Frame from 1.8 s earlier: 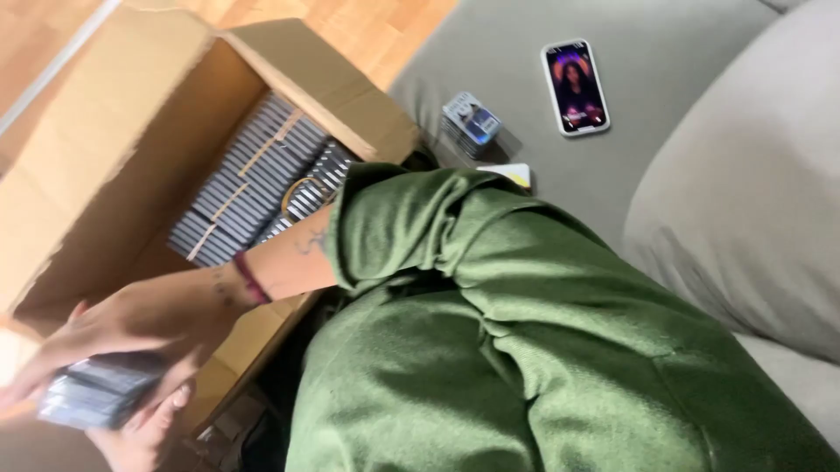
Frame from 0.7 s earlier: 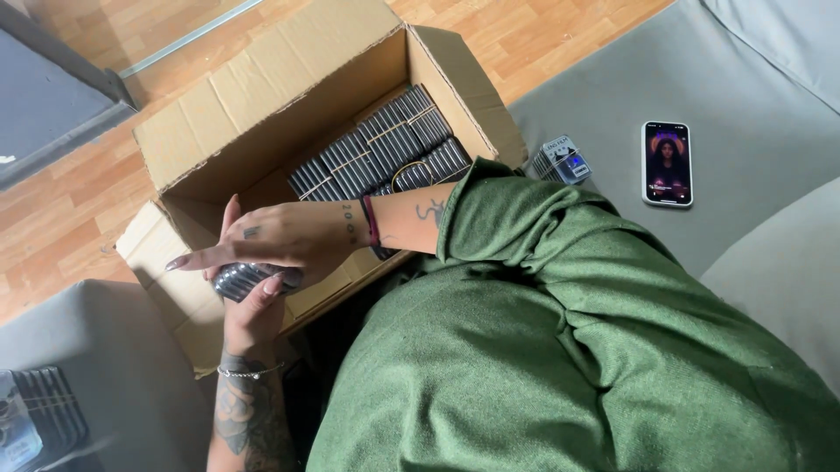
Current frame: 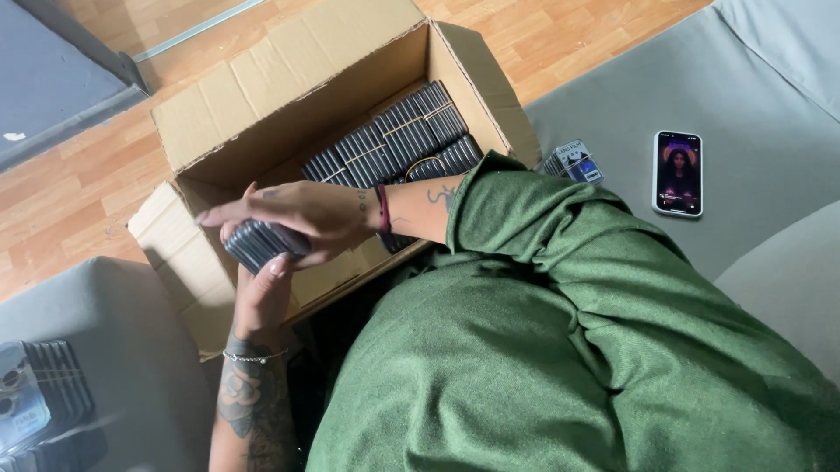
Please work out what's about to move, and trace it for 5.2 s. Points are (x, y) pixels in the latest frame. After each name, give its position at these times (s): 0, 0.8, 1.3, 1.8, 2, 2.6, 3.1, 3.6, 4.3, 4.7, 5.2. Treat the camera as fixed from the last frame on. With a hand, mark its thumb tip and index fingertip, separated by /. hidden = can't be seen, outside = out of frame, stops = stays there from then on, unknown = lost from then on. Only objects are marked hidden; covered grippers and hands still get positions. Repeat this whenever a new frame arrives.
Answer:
stack of dark plastic lens protector cases: (264, 244) (267, 221) (265, 227) (232, 233) (244, 240) (257, 246) (262, 244) (260, 261) (251, 237) (256, 240) (280, 224)
left hand: (282, 248)/(272, 220) (308, 246)/(259, 207) (314, 255)/(204, 189) (304, 243)/(266, 213) (274, 232)/(274, 218) (297, 232)/(278, 226) (294, 235)/(265, 220) (278, 233)/(258, 217) (293, 231)/(274, 230) (312, 246)/(295, 238) (335, 253)/(287, 217)
right hand: (273, 277)/(208, 226) (263, 271)/(212, 178) (258, 281)/(205, 190) (271, 289)/(193, 162) (288, 309)/(188, 208) (278, 299)/(191, 250) (274, 310)/(186, 260) (264, 302)/(203, 282) (280, 294)/(202, 196) (291, 295)/(207, 193) (287, 273)/(210, 167)

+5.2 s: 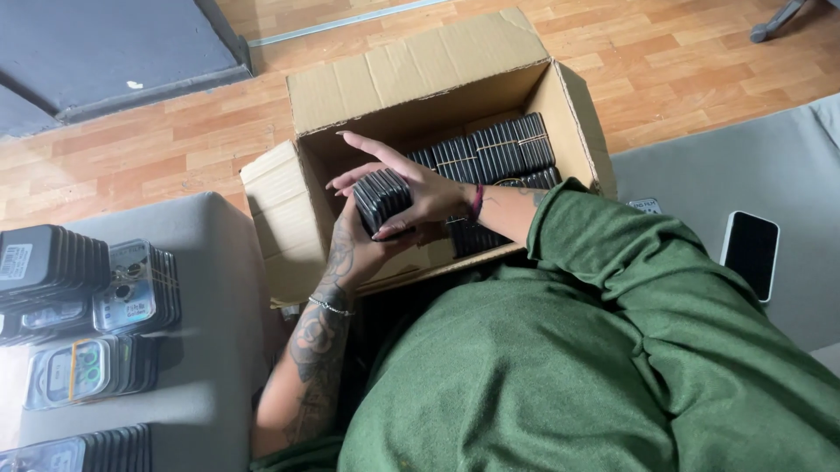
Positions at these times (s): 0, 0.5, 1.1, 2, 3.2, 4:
left hand: (420, 239)/(385, 198) (407, 241)/(375, 191) (409, 231)/(360, 183) (409, 241)/(352, 155) (414, 227)/(372, 180) (414, 220)/(375, 175)
right hand: (381, 243)/(345, 138) (376, 244)/(346, 140) (369, 240)/(353, 133) (381, 249)/(362, 113) (378, 236)/(351, 128) (382, 219)/(357, 133)

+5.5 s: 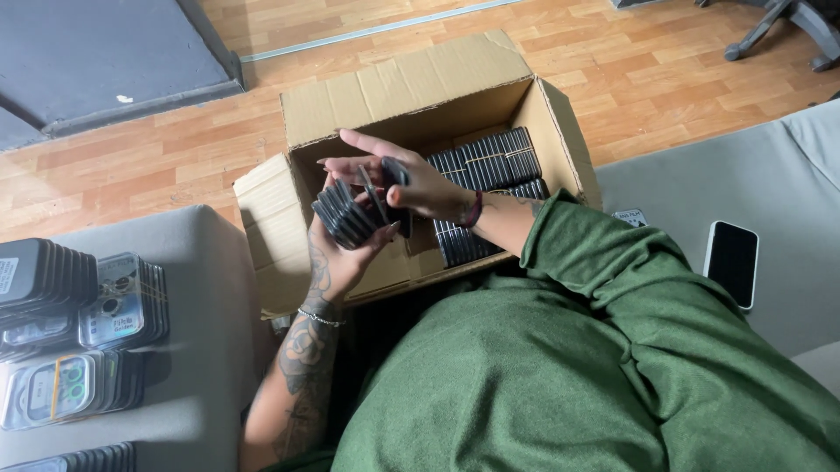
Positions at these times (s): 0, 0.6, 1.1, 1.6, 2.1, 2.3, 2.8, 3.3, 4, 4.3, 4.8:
stack of dark plastic lens protector cases: (357, 210) (364, 213) (358, 213) (372, 215) (370, 212) (371, 210) (369, 215) (370, 209) stops
left hand: (401, 233)/(343, 176) (398, 239)/(338, 165) (406, 238)/(312, 172) (404, 239)/(298, 173) (408, 241)/(298, 175) (409, 240)/(293, 170) (406, 239)/(301, 173) (406, 243)/(306, 171) (405, 241)/(307, 167) (403, 241)/(306, 164) (399, 240)/(301, 168)
right hand: (395, 196)/(343, 133) (376, 238)/(336, 158) (366, 260)/(340, 166) (371, 259)/(339, 167) (364, 254)/(344, 181) (367, 254)/(346, 184) (361, 261)/(337, 189) (363, 244)/(344, 184) stops

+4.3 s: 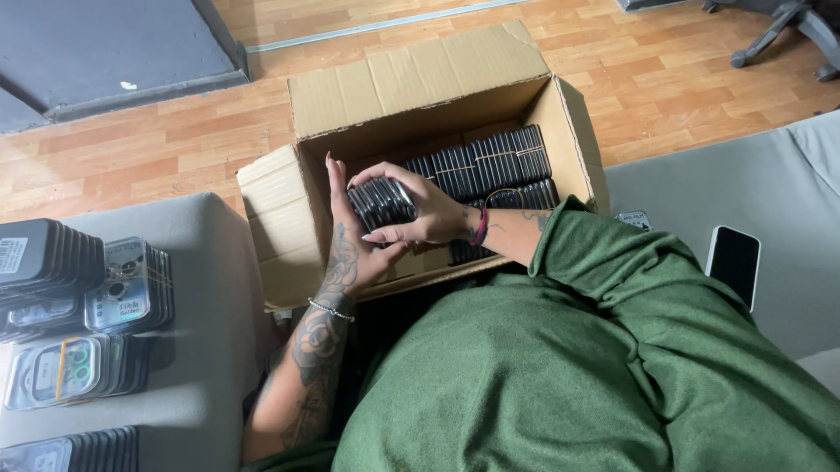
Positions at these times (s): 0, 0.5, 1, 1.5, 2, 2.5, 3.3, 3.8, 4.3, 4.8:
right hand: (373, 241)/(356, 181) (369, 241)/(355, 182) (371, 243)/(357, 186) (372, 242)/(356, 181) (373, 243)/(358, 183) (371, 244)/(356, 184) (371, 242)/(357, 173) (368, 244)/(354, 173) (369, 235)/(352, 161) (379, 220)/(358, 147)

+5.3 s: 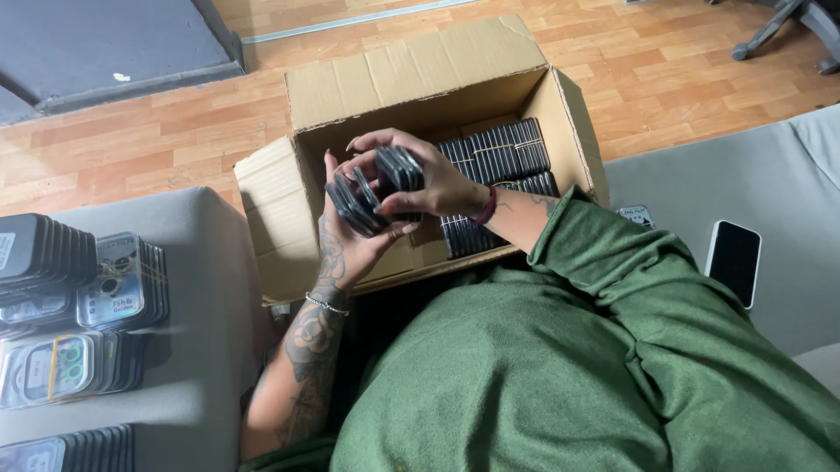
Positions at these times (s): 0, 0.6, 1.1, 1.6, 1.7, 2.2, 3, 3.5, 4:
left hand: (430, 240)/(335, 156) (414, 226)/(316, 154) (404, 223)/(307, 150) (399, 232)/(302, 157) (404, 237)/(303, 162) (404, 226)/(313, 149) (410, 234)/(293, 157) (405, 227)/(292, 164) (418, 238)/(294, 161)
right hand: (381, 204)/(359, 137) (392, 206)/(357, 133) (410, 179)/(356, 129) (384, 231)/(349, 149) (384, 231)/(350, 152) (390, 236)/(342, 139) (375, 236)/(339, 153) (373, 230)/(344, 153) (368, 229)/(343, 155)

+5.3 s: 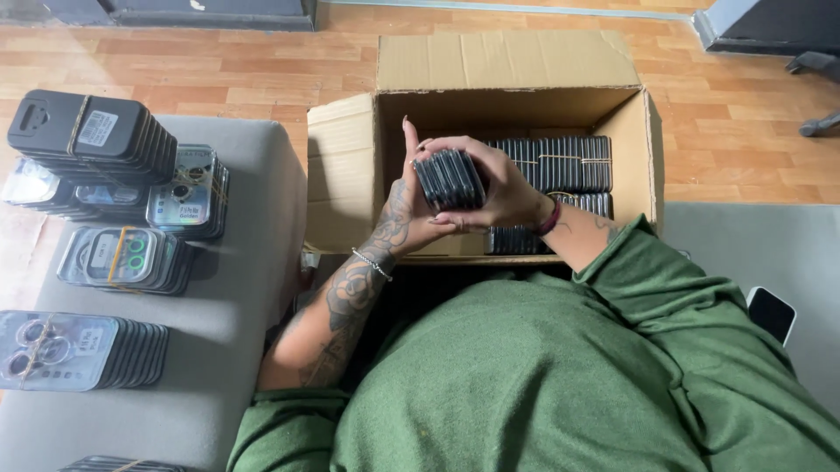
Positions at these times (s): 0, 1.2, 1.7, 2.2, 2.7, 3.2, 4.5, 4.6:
stack of dark plastic lens protector cases: (449, 181) (463, 168) (457, 168) (456, 171) (453, 173) stops
left hand: (485, 230)/(406, 124) (486, 229)/(437, 129) (480, 213)/(431, 123) (475, 210)/(446, 130) (474, 218)/(419, 116) (487, 236)/(412, 117) (422, 158)/(455, 126) (411, 146)/(461, 128)
right hand: (434, 226)/(425, 151) (448, 205)/(443, 129) (448, 207)/(443, 129) (457, 215)/(443, 132) (462, 207)/(447, 119) (459, 237)/(434, 126) (448, 224)/(434, 127) (455, 220)/(435, 132)

